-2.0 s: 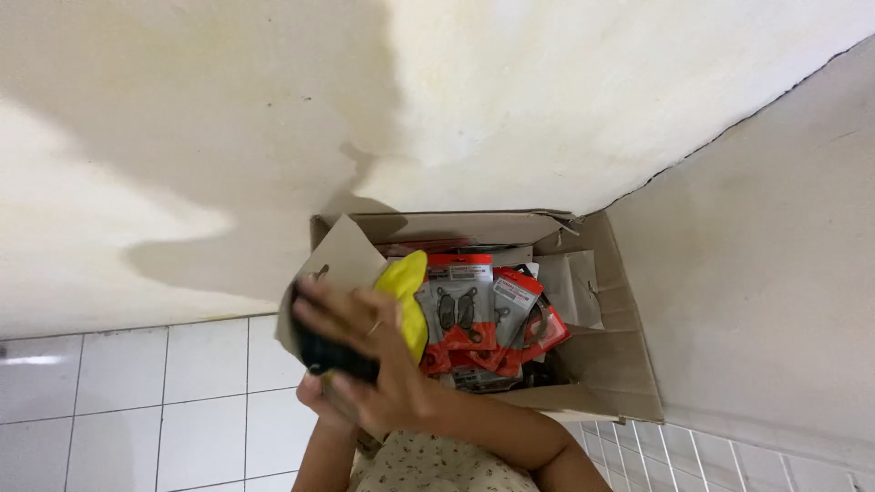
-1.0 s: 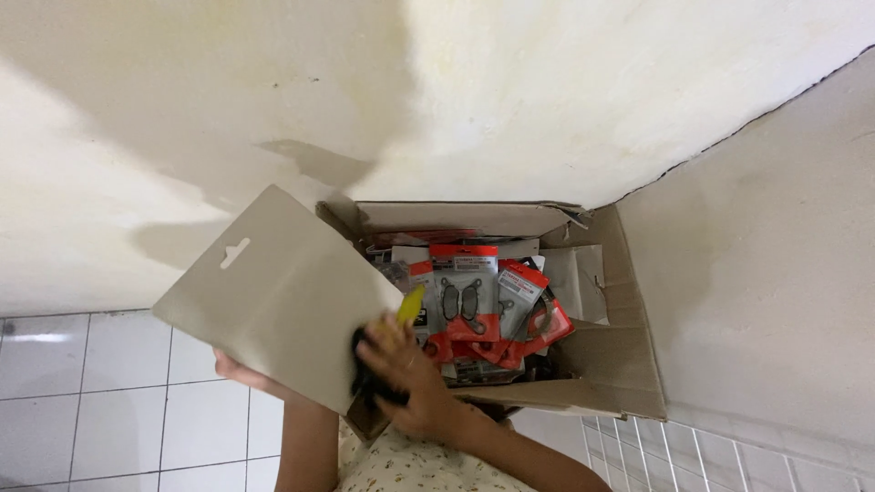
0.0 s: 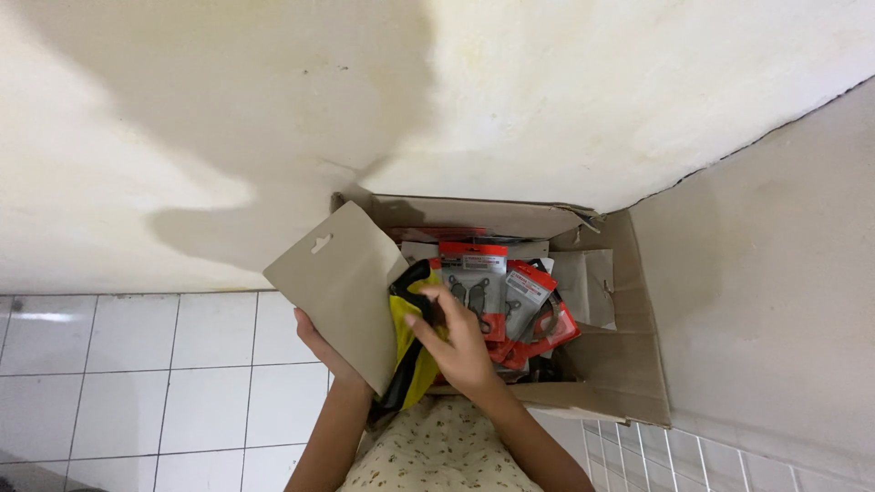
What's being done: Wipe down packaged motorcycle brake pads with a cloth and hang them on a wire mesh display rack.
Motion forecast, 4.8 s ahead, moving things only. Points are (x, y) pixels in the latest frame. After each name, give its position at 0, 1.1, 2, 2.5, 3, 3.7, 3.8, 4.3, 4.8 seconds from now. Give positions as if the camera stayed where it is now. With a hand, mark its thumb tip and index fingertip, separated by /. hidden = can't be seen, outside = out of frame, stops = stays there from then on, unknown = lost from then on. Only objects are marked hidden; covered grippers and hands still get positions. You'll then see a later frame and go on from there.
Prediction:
yellow and black cloth: (409, 335) (399, 223) (351, 313) (355, 307) (346, 314) (371, 323) (372, 322) (377, 321) (387, 317)
red and grey Yamaha brake pad pack: (344, 294) (339, 299) (337, 297) (348, 300) (362, 306) (370, 310) (370, 309) (370, 310) (363, 308)
left hand: (296, 313)/(336, 277) (269, 303)/(303, 259) (270, 308)/(303, 260) (284, 302)/(322, 258) (305, 300)/(340, 264) (316, 297)/(355, 268) (315, 296)/(355, 267) (313, 294)/(356, 270) (304, 295)/(355, 266)
right hand: (412, 314)/(420, 296) (435, 307)/(419, 280) (402, 280)/(395, 270) (398, 263)/(399, 236) (347, 313)/(328, 291) (370, 266)/(367, 241) (369, 272)/(366, 255) (379, 283)/(376, 243) (381, 286)/(393, 261)

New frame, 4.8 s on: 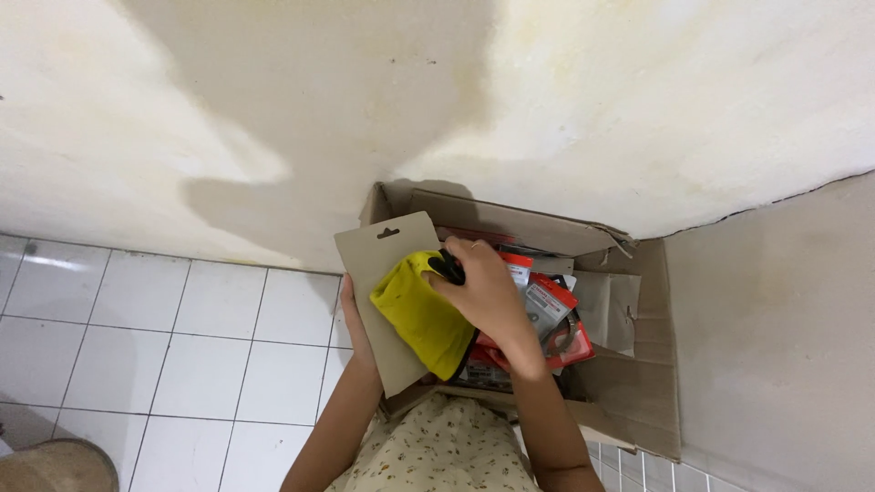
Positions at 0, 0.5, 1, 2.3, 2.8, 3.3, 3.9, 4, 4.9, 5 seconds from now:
yellow and black cloth: (422, 312) (385, 312) (419, 246) hidden hidden (642, 454) stops
red and grey Yamaha brake pad pack: (398, 299) (393, 297) (404, 315) hidden hidden outside hidden hidden hidden hidden
left hand: (344, 277)/(394, 256) (338, 278)/(386, 259) (354, 305)/(385, 278) unknown
right hand: (424, 281)/(438, 258) (387, 315)/(390, 308) (407, 279)/(405, 233) unknown

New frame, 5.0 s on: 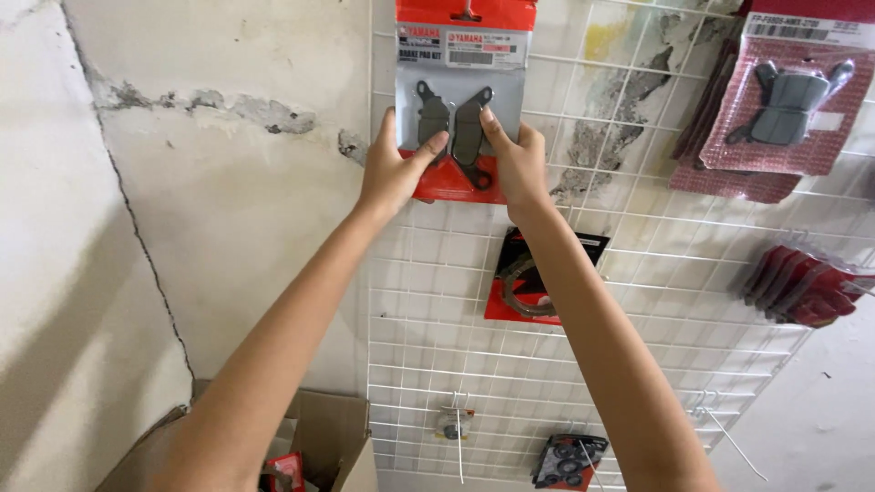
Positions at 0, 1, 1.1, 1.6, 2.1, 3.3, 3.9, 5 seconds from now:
red and grey Yamaha brake pad pack: (459, 109) (393, 175) (393, 175) hidden hidden hidden hidden hidden
left hand: (448, 135)/(418, 114) (352, 311)/(355, 325) (318, 354)/(322, 363) outside outside outside outside outside
right hand: (486, 112)/(479, 127) (396, 269)/(384, 281) (344, 310)/(334, 332) outside outside outside outside outside

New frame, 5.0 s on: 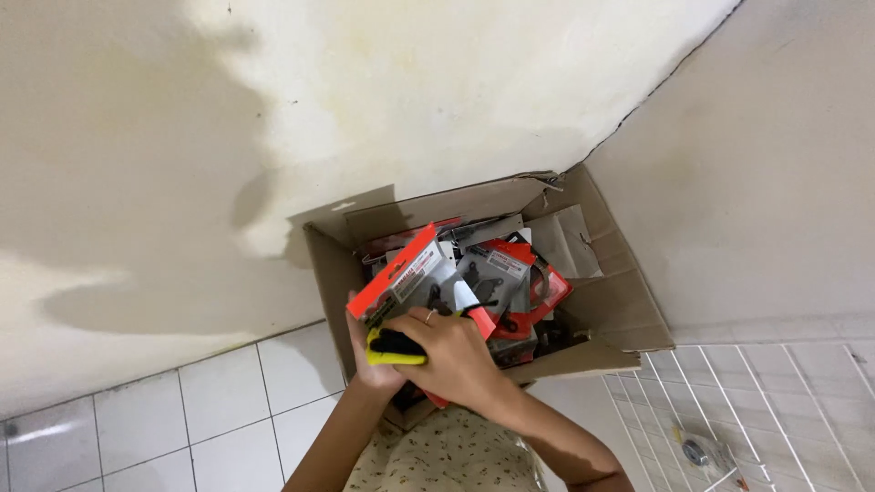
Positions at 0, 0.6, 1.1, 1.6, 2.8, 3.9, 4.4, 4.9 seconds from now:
yellow and black cloth: (396, 346) (412, 254) (406, 258) (374, 282) (407, 317) (342, 266) (357, 274) (347, 303)
red and grey Yamaha brake pad pack: (417, 301) (406, 331) (400, 325) (404, 319) (396, 313) (410, 283) (401, 288) (398, 279)
left hand: (353, 304)/(400, 295) (331, 320)/(382, 290) (324, 318)/(375, 286) (334, 315)/(381, 282) (332, 298)/(381, 276) (348, 291)/(374, 262) (322, 288)/(363, 263) (333, 290)/(364, 269)
right hand: (400, 349)/(400, 319) (394, 275)/(403, 241) (376, 281)/(384, 251) (360, 296)/(375, 270) (428, 321)/(396, 293) (356, 269)/(360, 230) (352, 276)/(364, 241) (337, 303)/(341, 264)

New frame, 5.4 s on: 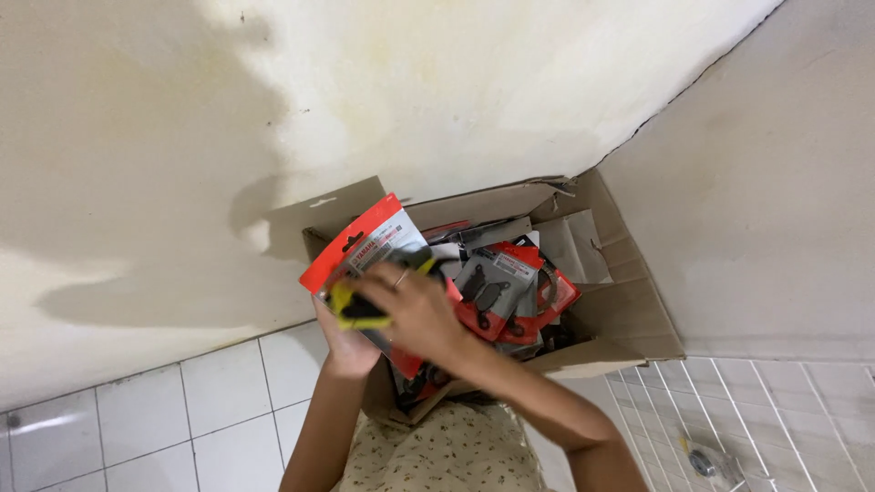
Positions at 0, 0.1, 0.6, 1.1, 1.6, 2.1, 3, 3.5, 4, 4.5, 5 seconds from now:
yellow and black cloth: (366, 301) (396, 258) (393, 252) (374, 319) (391, 344) (394, 307) (435, 334) (427, 326) (464, 300) (442, 299) (447, 312)
red and grey Yamaha brake pad pack: (383, 283) (374, 290) (410, 302) (390, 284) (375, 281) (409, 277) (351, 272) (367, 276) (361, 279) (368, 283) (380, 288)
left hand: (313, 274)/(359, 252) (311, 267)/(362, 247) (341, 281)/(393, 261) (312, 276)/(366, 258) (320, 286)/(345, 258) (371, 291)/(395, 281) (294, 270)/(343, 240) (309, 273)/(360, 245) (303, 289)/(354, 251) (327, 278)/(375, 256) (340, 277)/(391, 268)
right hand: (363, 299)/(361, 266) (382, 281)/(383, 250) (380, 274)/(383, 237) (369, 323)/(364, 293) (386, 352)/(380, 320) (383, 312)/(386, 282) (419, 340)/(421, 317) (421, 338)/(426, 312) (453, 308)/(466, 283) (437, 303)/(444, 279) (436, 309)/(441, 291)

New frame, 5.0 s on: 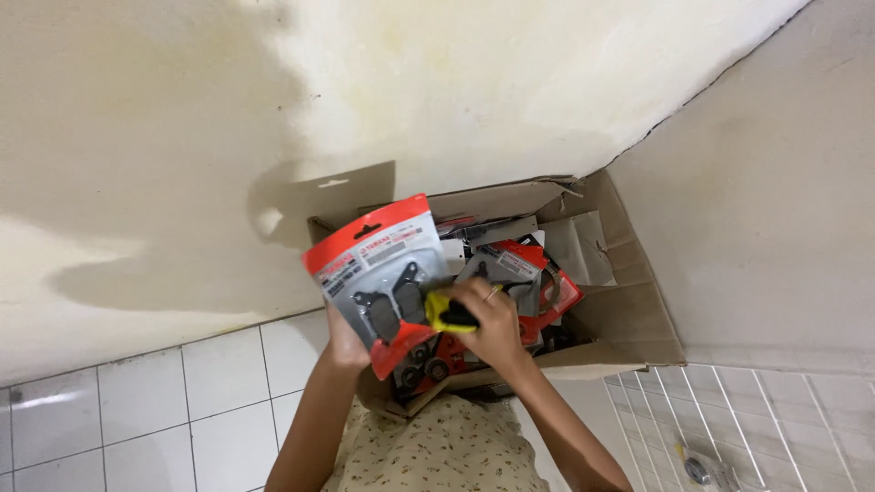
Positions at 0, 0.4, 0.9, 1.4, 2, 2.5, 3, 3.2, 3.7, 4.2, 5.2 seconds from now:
yellow and black cloth: (453, 310) (456, 270) (442, 292) (430, 282) (432, 283) (421, 246) (342, 319) (409, 229) (421, 269) (417, 335) (404, 329)
red and grey Yamaha brake pad pack: (387, 284) (411, 294) (396, 300) (405, 304) (405, 306) (401, 303) (420, 289) (388, 309) (384, 306) (354, 274) (393, 295)
left hand: (347, 271)/(398, 265) (373, 278)/(415, 274) (334, 278)/(383, 262) (378, 304)/(395, 300) (358, 295)/(390, 273) (364, 329)/(393, 293) (359, 344)/(382, 304) (369, 345)/(372, 311) (354, 330)/(358, 305) (313, 302)/(332, 265) (345, 330)/(375, 297)
right hand: (442, 308)/(448, 289) (450, 277)/(455, 250) (441, 307)/(441, 270) (431, 292)/(433, 259) (427, 279)/(433, 252) (399, 261)/(414, 235) (358, 310)/(353, 265) (400, 249)/(406, 209) (421, 275)/(422, 242) (418, 336)/(417, 306) (400, 332)/(413, 304)

